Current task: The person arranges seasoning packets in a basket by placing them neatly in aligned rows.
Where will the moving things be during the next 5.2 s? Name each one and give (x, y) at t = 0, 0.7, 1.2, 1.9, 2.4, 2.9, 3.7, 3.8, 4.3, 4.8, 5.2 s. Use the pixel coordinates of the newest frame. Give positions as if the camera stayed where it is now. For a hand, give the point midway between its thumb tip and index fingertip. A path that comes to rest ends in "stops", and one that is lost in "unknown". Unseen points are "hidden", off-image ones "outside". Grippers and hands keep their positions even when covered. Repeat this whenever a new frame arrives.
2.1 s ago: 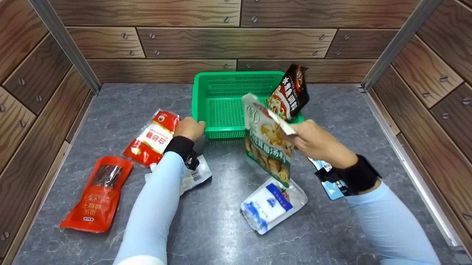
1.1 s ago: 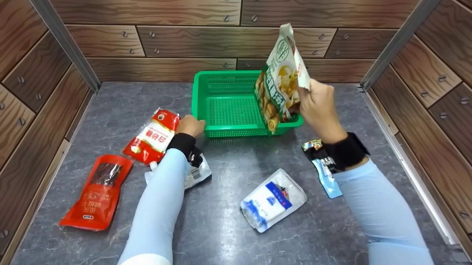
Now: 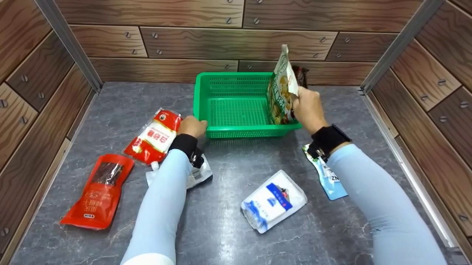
green and white mushroom soup seasoning packet: (282, 90) (276, 95) (276, 93) (279, 94) (283, 95) (283, 94) (286, 97) stops
left hand: (209, 126) (209, 126) (209, 127) (209, 126) (209, 126) (208, 127) (209, 127) (209, 127) (208, 125) (193, 124) (168, 132)
right hand: (298, 102) (291, 114) (291, 107) (294, 106) (294, 106) (299, 108) (303, 111) (306, 112) (314, 120) (303, 134) (281, 160)

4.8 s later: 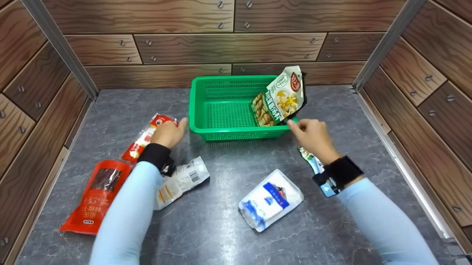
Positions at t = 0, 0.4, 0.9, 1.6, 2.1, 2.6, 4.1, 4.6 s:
red and white spouted sugar pouch: (150, 138) (150, 138) (156, 139) (157, 139) (158, 140) (160, 139) (154, 135) (169, 140)
left hand: (188, 127) (164, 136) (157, 144) (158, 149) (164, 150) (166, 147) (161, 141) (173, 148)
right hand: (296, 133) (275, 158) (262, 174) (262, 178) (265, 179) (265, 178) (270, 176) (272, 174)

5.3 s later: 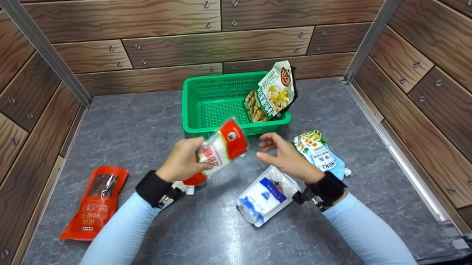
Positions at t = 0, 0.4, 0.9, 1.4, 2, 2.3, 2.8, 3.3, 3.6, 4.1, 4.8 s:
red and white spouted sugar pouch: (216, 152) (237, 160) (244, 162) (243, 162) (243, 150) (245, 146) (245, 144) (240, 142) (237, 151) (239, 153) (243, 153)
left hand: (218, 163) (237, 171) (244, 169) (241, 163) (221, 152) (231, 160) (229, 156) (226, 150) (230, 146) (239, 147) (240, 145)
right hand: (265, 150) (260, 145) (264, 153) (263, 153) (270, 145) (273, 141) (274, 142) (269, 148) (272, 146) (264, 139) (261, 142)

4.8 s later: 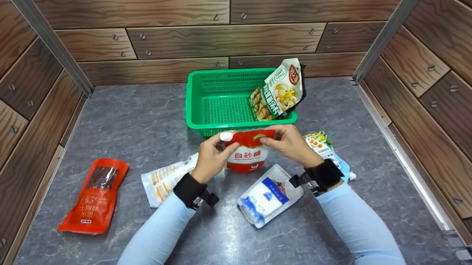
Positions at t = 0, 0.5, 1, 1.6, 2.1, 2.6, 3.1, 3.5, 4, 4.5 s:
red and white spouted sugar pouch: (246, 152) (248, 150) (248, 153) (248, 152) (246, 154) (243, 144) (245, 108) (251, 88) (255, 76) (254, 88)
left hand: (244, 144) (244, 151) (242, 153) (196, 119) (201, 124) stops
right hand: (265, 142) (269, 142) (271, 149) (270, 147) (268, 148) (265, 137) (264, 105) (269, 82) (270, 73) (267, 84)

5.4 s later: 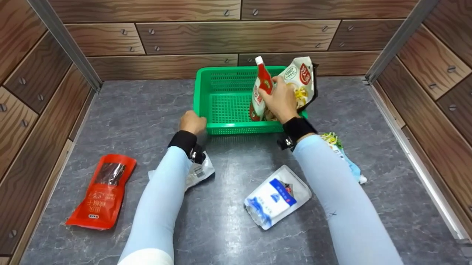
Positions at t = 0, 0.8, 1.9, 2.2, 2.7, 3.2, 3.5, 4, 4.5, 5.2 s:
left hand: (208, 122) (208, 122) (209, 120) (205, 120) (194, 135) (183, 173) (182, 189) (175, 199) (124, 194) (116, 193)
right hand: (271, 91) (267, 105) (268, 108) (268, 112) (288, 138) (316, 165) (312, 175) (298, 181) (293, 181) (286, 179)

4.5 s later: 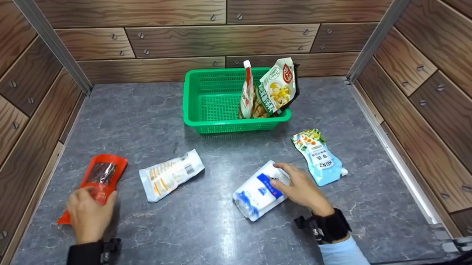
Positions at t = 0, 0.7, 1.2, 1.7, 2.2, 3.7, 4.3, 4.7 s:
red dried chili packet with clear window: (94, 189) (96, 189) (96, 182) (125, 162) (176, 151) (231, 160) (233, 145) (231, 132)
left hand: (115, 192) (108, 192) (110, 184) (136, 168) (184, 157) (233, 169) (206, 147) (219, 152)
right hand: (278, 174) (272, 173) (272, 174) (272, 173) (267, 161) (257, 150) (267, 144) (265, 140)

